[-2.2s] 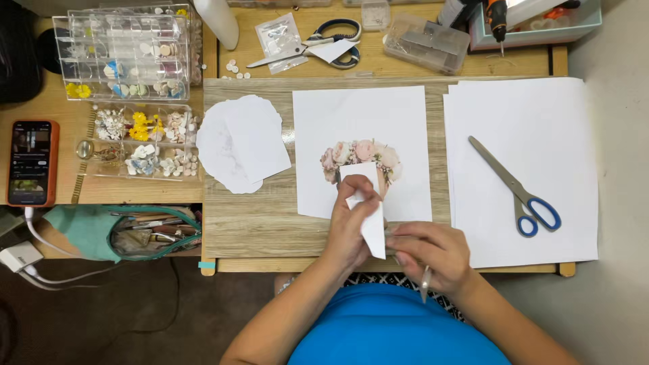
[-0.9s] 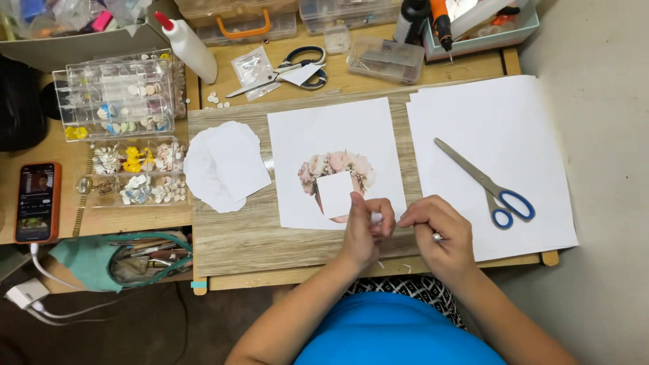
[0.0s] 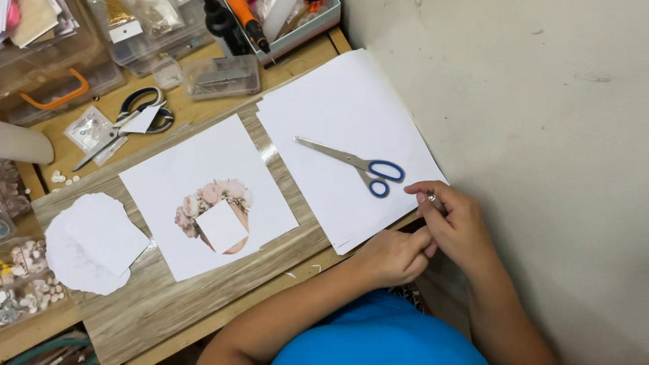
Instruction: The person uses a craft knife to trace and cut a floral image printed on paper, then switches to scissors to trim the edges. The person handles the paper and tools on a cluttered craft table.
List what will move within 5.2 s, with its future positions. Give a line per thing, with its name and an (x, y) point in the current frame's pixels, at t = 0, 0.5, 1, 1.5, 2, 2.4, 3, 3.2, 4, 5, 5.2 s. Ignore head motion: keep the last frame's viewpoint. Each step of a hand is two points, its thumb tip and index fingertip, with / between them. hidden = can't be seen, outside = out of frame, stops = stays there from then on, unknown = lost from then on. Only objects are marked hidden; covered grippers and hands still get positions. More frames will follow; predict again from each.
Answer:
silver craft knife: (431, 198) (431, 199) (294, 227) (283, 184) (271, 172) (198, 203) (174, 213) (172, 214) (175, 216) (192, 195) (201, 188)
paper with floral crown print: (210, 198) (210, 198) (210, 198) (210, 198) (215, 207) stops
left hand: (423, 255)/(425, 249) (436, 253)/(438, 248) (264, 248)/(263, 238) (221, 243)/(208, 229) (207, 253)/(189, 233) (156, 242)/(145, 216) (157, 239)/(142, 210) (158, 240)/(143, 209) (163, 246)/(140, 209) stops
right hand: (423, 196)/(411, 193) (420, 198)/(407, 194) (288, 233)/(281, 223) (286, 191)/(283, 180) (276, 176)/(266, 163) (201, 204)/(192, 198) (178, 222)/(170, 224) (175, 223)/(168, 225) (180, 225)/(174, 226) (202, 197)/(193, 200) (212, 190)/(203, 193)

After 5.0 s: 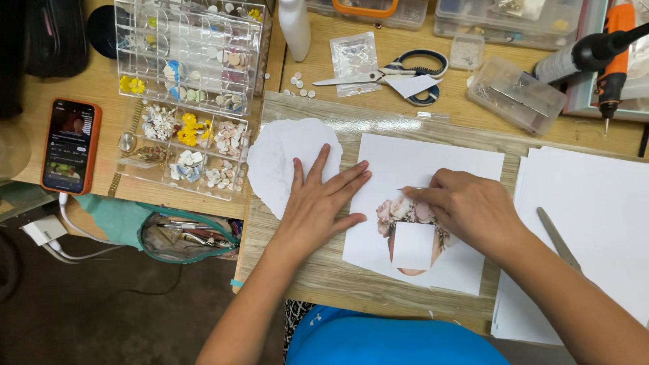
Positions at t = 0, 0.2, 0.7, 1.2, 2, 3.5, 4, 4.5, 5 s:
silver craft knife: (421, 193) (430, 191) (450, 194) (479, 212) (500, 234) (462, 203) (466, 208) (407, 202) (375, 208)
left hand: (364, 220)/(368, 173) (364, 219)/(368, 173) (364, 220)/(370, 171) (367, 220)/(372, 170) (365, 220)/(372, 172) (445, 272)/(455, 228) (449, 274)/(457, 229) (353, 219)/(360, 185) (358, 221)/(362, 188)
right hand: (432, 204)/(416, 196) (443, 203)/(427, 195) (467, 206)/(442, 190) (490, 227)/(474, 209) (515, 252)/(497, 232) (459, 201)/(440, 176) (450, 211)/(441, 181) (407, 206)/(399, 193) (392, 217)/(378, 207)

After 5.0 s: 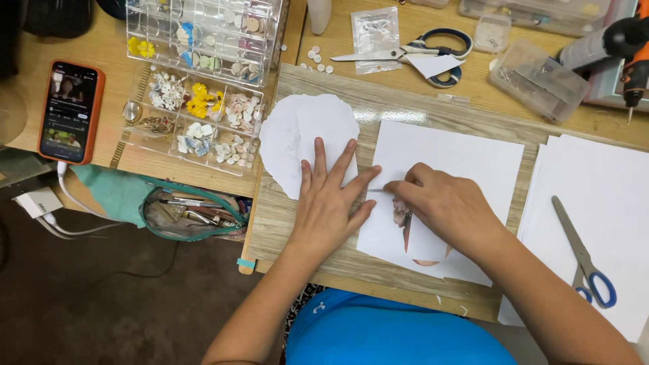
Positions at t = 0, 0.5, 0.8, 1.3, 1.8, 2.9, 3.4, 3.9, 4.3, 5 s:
silver craft knife: (390, 190) (415, 179) (419, 182) (423, 180) (419, 184) (471, 184) (496, 196) (519, 209) (526, 214) (540, 228)
left hand: (372, 202)/(378, 169) (372, 202)/(378, 169) (371, 202)/(379, 168) (370, 204)/(380, 168) (370, 194)/(383, 170) (367, 195)/(384, 170) (367, 195)/(383, 166) (367, 197)/(383, 169) (452, 212)/(445, 168) (475, 233)/(483, 184)
right hand: (408, 199)/(394, 189) (399, 192)/(392, 189) (396, 206)/(390, 190) (404, 198)/(396, 188) (401, 198)/(393, 190) (452, 195)/(438, 187) (480, 201)/(460, 187) (514, 208)/(481, 198) (515, 214)/(488, 202) (526, 227)/(505, 210)

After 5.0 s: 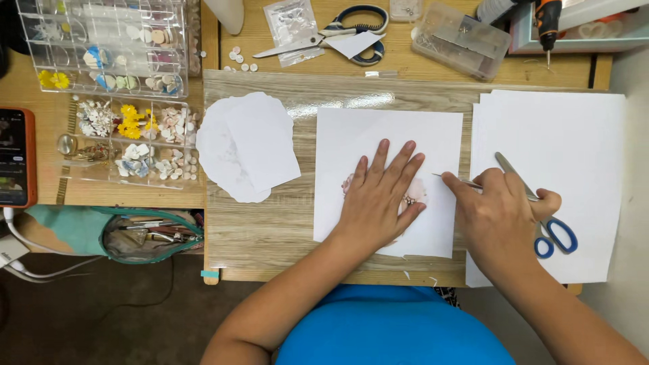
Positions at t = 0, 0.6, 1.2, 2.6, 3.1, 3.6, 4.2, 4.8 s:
silver craft knife: (484, 188) (515, 205) (404, 142) (533, 204) (472, 212) (462, 191) (434, 184) (433, 178)
paper with floral crown print: (387, 181) (387, 181) (380, 195) (380, 205) (383, 207) (381, 212) (371, 212) (371, 210)
wide white paper offcut with arched edge: hidden hidden (381, 136) (382, 111) stops
left hand: (423, 204)/(420, 154) (422, 204)/(419, 156) (410, 242)/(422, 203) (412, 233)/(418, 191) (399, 193)/(401, 175) (380, 190)/(374, 167) (369, 167)/(388, 154) (367, 167)/(389, 153)
right hand: (472, 189)/(449, 176) (497, 198)/(474, 192) (396, 152)/(398, 125) (507, 214)/(512, 199) (456, 209)/(454, 189) (433, 186)/(432, 170) (402, 178)/(409, 172) (400, 173)/(405, 168)

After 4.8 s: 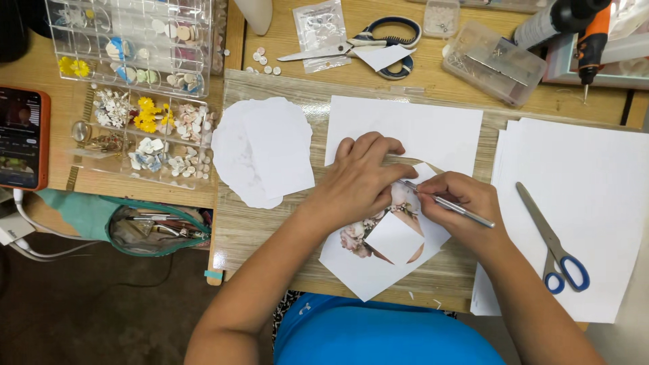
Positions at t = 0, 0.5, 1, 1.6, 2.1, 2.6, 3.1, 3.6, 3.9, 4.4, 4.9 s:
silver craft knife: (452, 206) (452, 210) (452, 206) (451, 207) (456, 209) (464, 227) (456, 246) (452, 253) (451, 263) (457, 288) (461, 314)
left hand: (385, 186)/(409, 174) (386, 188)/(408, 173) (382, 182)/(406, 175) (383, 184)/(408, 174) (382, 184)/(408, 174) (381, 183)/(408, 174) (382, 185)/(408, 174) (419, 217)/(445, 189) stops
right hand: (419, 196)/(425, 191) (419, 197)/(424, 194) (419, 195)/(422, 191) (419, 197)/(424, 194) (427, 202)/(433, 197) (439, 214)/(446, 209) (438, 225)/(443, 227) (433, 227)/(440, 233) (436, 233)/(439, 240) (441, 256)/(444, 263) (446, 279)/(447, 288)

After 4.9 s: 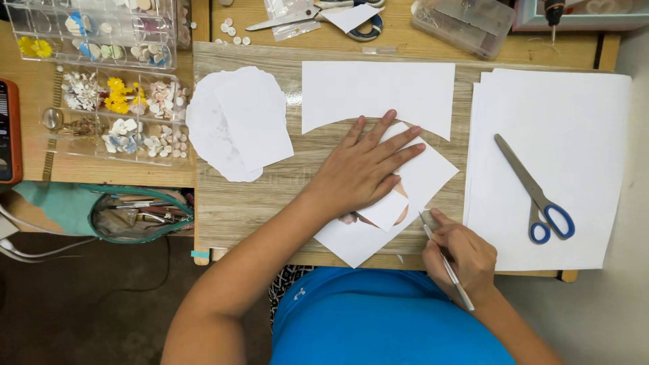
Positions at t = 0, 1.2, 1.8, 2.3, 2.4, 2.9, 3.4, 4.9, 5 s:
silver craft knife: (448, 267) (433, 200) (440, 196) (457, 180) (449, 159) (434, 132) (426, 208) (459, 201) (460, 201)
paper with floral crown print: (377, 198) (359, 203) (343, 210) (352, 203) (352, 203) (366, 190) (352, 188) (365, 195) (365, 196)
curved white paper corner offcut: hidden (427, 150) (423, 145) (427, 137) (416, 110) (376, 87) (371, 81) stops
left hand: (400, 178)/(424, 146) (382, 239)/(396, 197) (363, 250)/(378, 211) (368, 246)/(385, 207) (372, 241)/(389, 204) (380, 229)/(405, 197) (371, 223)/(380, 208) (375, 202)/(382, 184) (341, 175)/(352, 162)
right hand: (431, 235)/(433, 244) (423, 185)/(411, 175) (419, 184)/(425, 165) (439, 161)/(438, 164) (440, 139)/(432, 139) (407, 122)/(404, 122) (405, 197)/(398, 189) (438, 182)/(427, 160) (437, 172)/(432, 153)

